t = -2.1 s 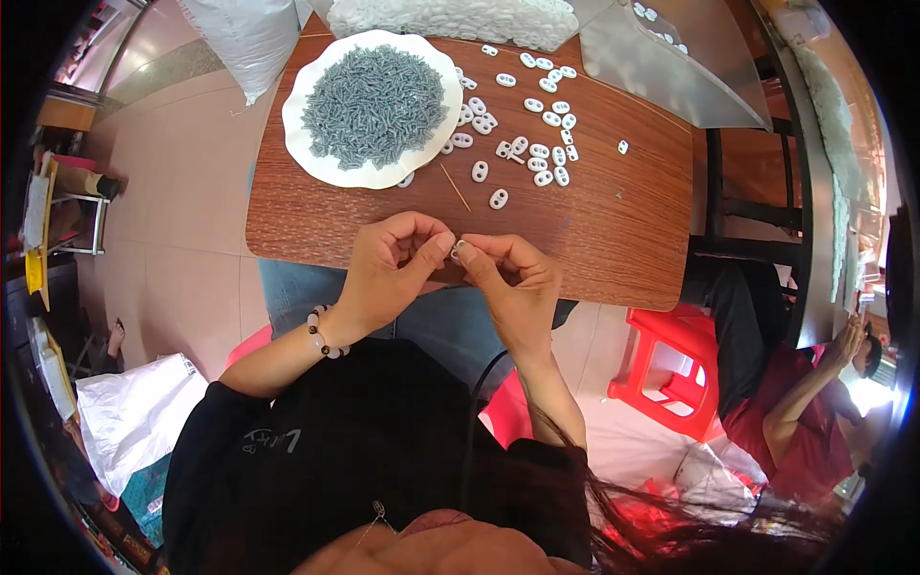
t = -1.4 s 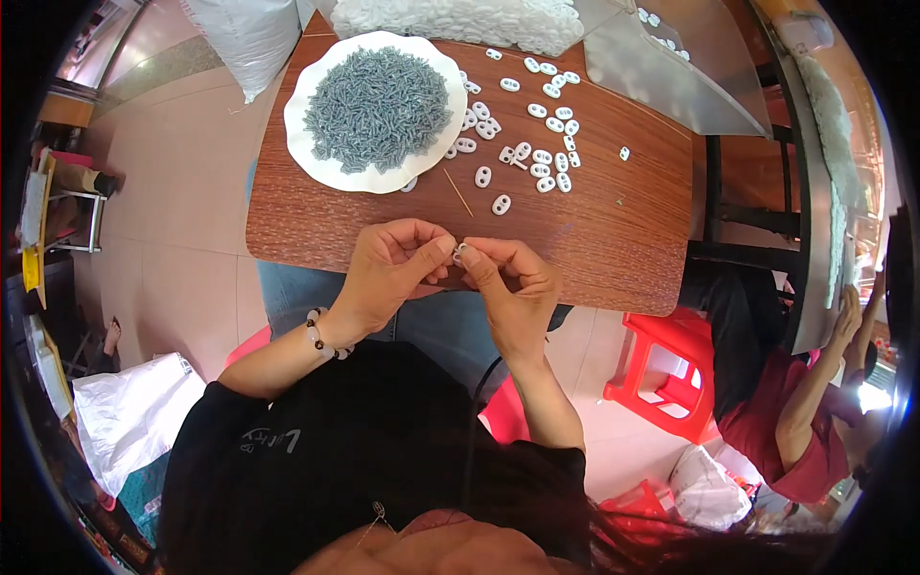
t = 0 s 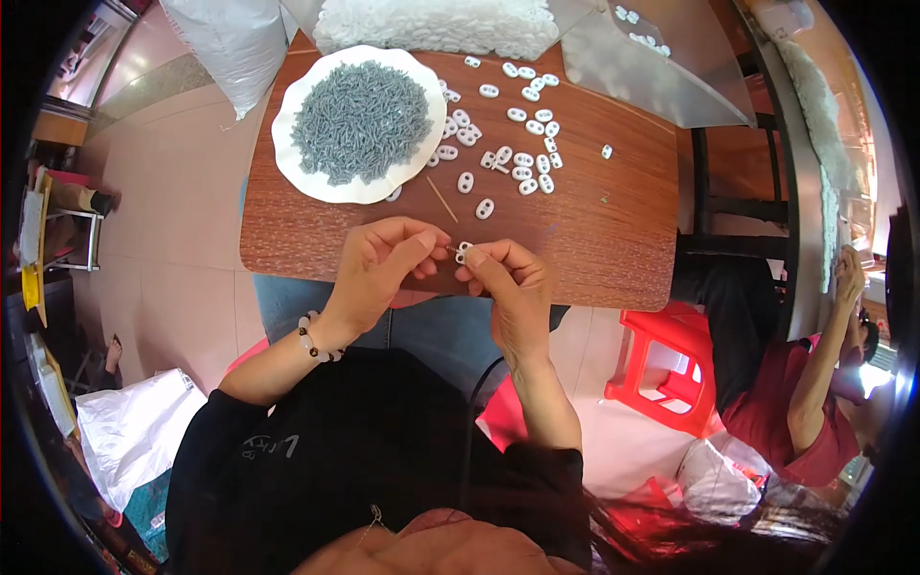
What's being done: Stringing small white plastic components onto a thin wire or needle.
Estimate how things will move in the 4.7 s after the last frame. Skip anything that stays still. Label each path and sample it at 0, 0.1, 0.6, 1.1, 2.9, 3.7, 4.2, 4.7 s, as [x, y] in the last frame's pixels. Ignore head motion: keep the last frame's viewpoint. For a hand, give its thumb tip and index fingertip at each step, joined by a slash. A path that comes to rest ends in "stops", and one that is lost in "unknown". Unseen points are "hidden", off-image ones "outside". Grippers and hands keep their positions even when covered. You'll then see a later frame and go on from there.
small white two-hole plastic insert: [464, 253] [482, 251] [534, 235] [526, 228] [458, 277] [478, 279] [469, 266] [478, 263]
white oval two-hole plastic shell: [503, 154] [503, 154] [503, 154] hidden [417, 258] [433, 273] [424, 273] [432, 276]
small gray spring: [451, 250] [470, 247] [525, 229] hidden [446, 275] hidden hidden hidden
left hand: [430, 237]/[444, 243] [439, 226]/[446, 220] [470, 145]/[477, 140] [496, 149]/[490, 144] [408, 257]/[427, 252] [433, 273]/[450, 265] [421, 273]/[444, 267] [427, 276]/[445, 276]
right hand: [478, 253]/[471, 257] [494, 252]/[487, 256] [545, 238]/[536, 239] [539, 233]/[531, 230] [467, 276]/[463, 275] [487, 274]/[485, 273] [477, 266]/[474, 266] [482, 264]/[479, 264]

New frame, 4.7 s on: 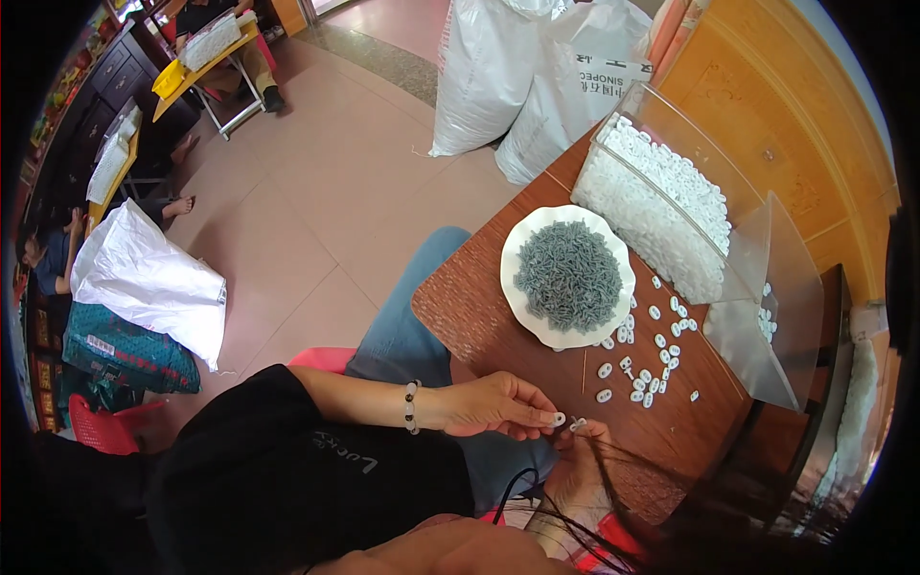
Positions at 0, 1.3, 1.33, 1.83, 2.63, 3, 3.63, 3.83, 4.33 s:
small white two-hole plastic insert: [578, 425] [557, 423] [556, 422] [554, 422] [552, 418] [550, 417] [549, 421] [547, 427] [549, 435]
white oval two-hole plastic shell: [558, 420] [547, 404] [547, 405] [546, 404] [547, 407] [546, 408] [544, 414] [545, 417] [545, 428]
left hand: [551, 417]/[556, 422] [539, 396]/[543, 402] [539, 396]/[544, 403] [538, 399]/[544, 400] [538, 406]/[545, 399] [535, 409]/[546, 402] [536, 406]/[542, 407] [537, 411]/[544, 411] [542, 421]/[542, 426]
right hand: [581, 428]/[578, 426] [563, 429]/[560, 433] [562, 428]/[559, 432] [558, 428]/[555, 432] [554, 423]/[553, 428] [550, 424]/[548, 424] [550, 430]/[553, 413] [549, 434]/[553, 418] [545, 446]/[555, 404]

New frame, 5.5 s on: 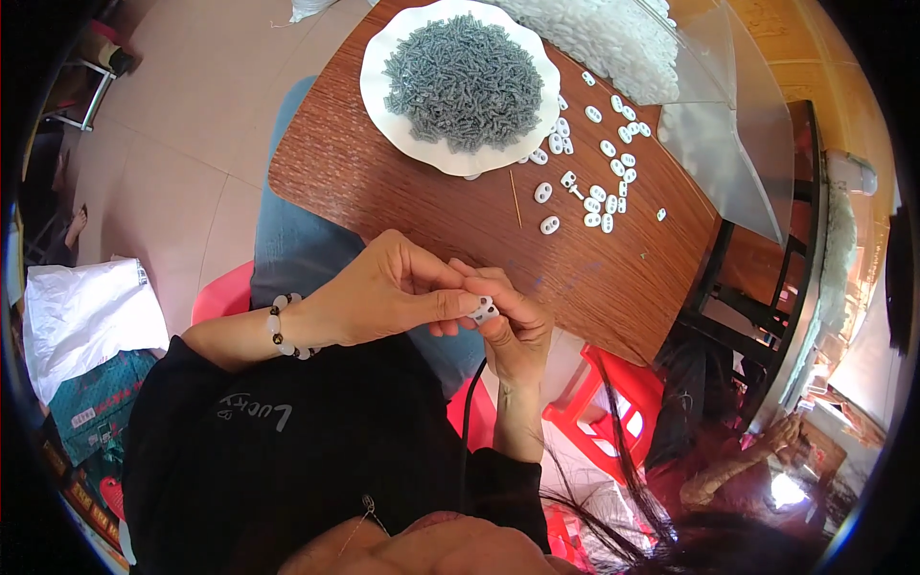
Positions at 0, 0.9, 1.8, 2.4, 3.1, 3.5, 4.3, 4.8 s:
small white two-hole plastic insert: [489, 310] [489, 305] [516, 282] [546, 285] [536, 281] [548, 267] hidden hidden
white oval two-hole plastic shell: [482, 306] [485, 303] [513, 280] [541, 281] [529, 279] [543, 266] hidden hidden
left hand: [472, 304]/[484, 304] [477, 299]/[484, 304] [505, 282]/[510, 291] [533, 279]/[536, 295] [527, 274]/[528, 288] [527, 269]/[535, 277] [478, 245]/[487, 256] [479, 256]/[487, 262]
right hand: [494, 327]/[471, 278] [479, 322]/[470, 277] [515, 298]/[495, 253] [577, 302]/[532, 240] [565, 281]/[513, 244] [549, 274]/[530, 242] [744, 179]/[750, 178] [624, 204]/[631, 199]

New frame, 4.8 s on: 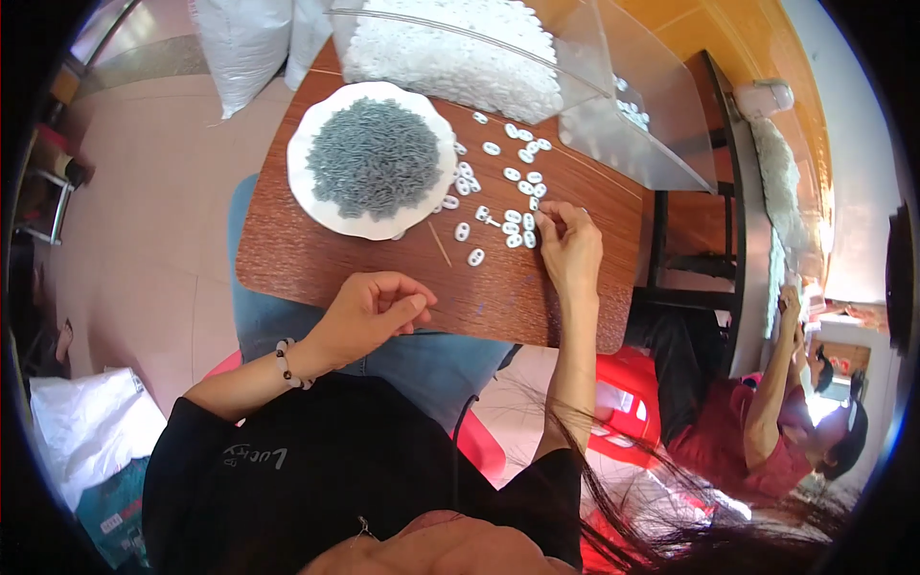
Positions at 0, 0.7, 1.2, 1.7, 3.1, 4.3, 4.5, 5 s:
left hand: [420, 300]/[430, 303] [354, 191]/[351, 181] [365, 168]/[362, 174] [407, 192]/[410, 198] [402, 184]/[407, 195] [416, 197]/[415, 221] [403, 188]/[407, 217] [400, 214]/[400, 184]
right hand: [544, 217]/[550, 210] [561, 234]/[563, 240] [530, 254]/[532, 255] [452, 230]/[450, 214] [413, 185]/[416, 186] [436, 194]/[434, 200] [427, 202]/[427, 199] [423, 188]/[415, 199]

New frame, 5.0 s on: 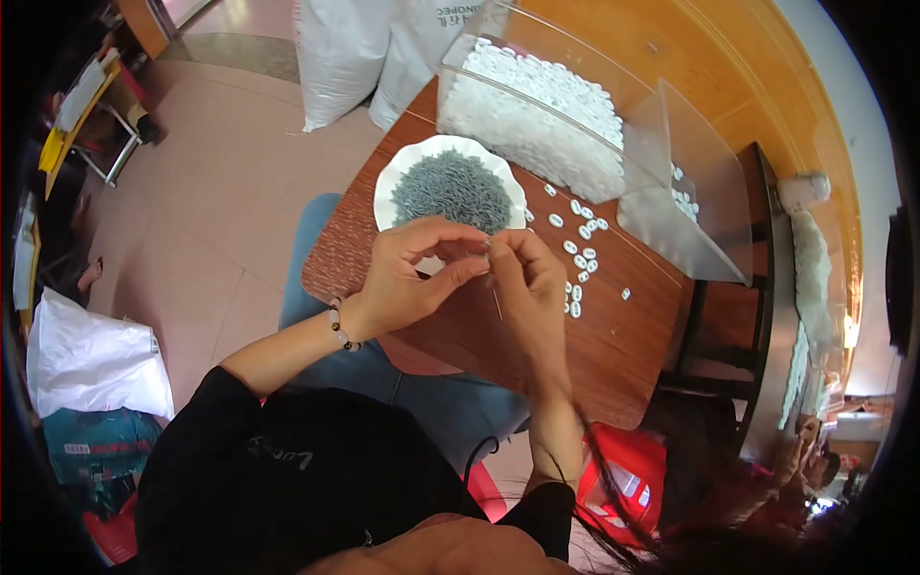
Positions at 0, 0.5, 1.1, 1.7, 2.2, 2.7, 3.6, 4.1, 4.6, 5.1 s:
left hand: [473, 262]/[478, 235] [457, 260]/[463, 247] [444, 267]/[453, 249] [476, 252]/[485, 243] [467, 254]/[471, 250] [467, 254]/[473, 241] [461, 251]/[465, 242] [482, 350]/[487, 339] [476, 345]/[476, 344] [482, 348]/[483, 351]
right hand: [497, 244]/[488, 251] [487, 253]/[482, 259] [475, 254]/[474, 257] [496, 245]/[484, 258] [491, 245]/[477, 258] [486, 242]/[487, 247] [536, 236]/[527, 249] [495, 345]/[488, 355] [501, 360]/[495, 348] [498, 359]/[494, 342]

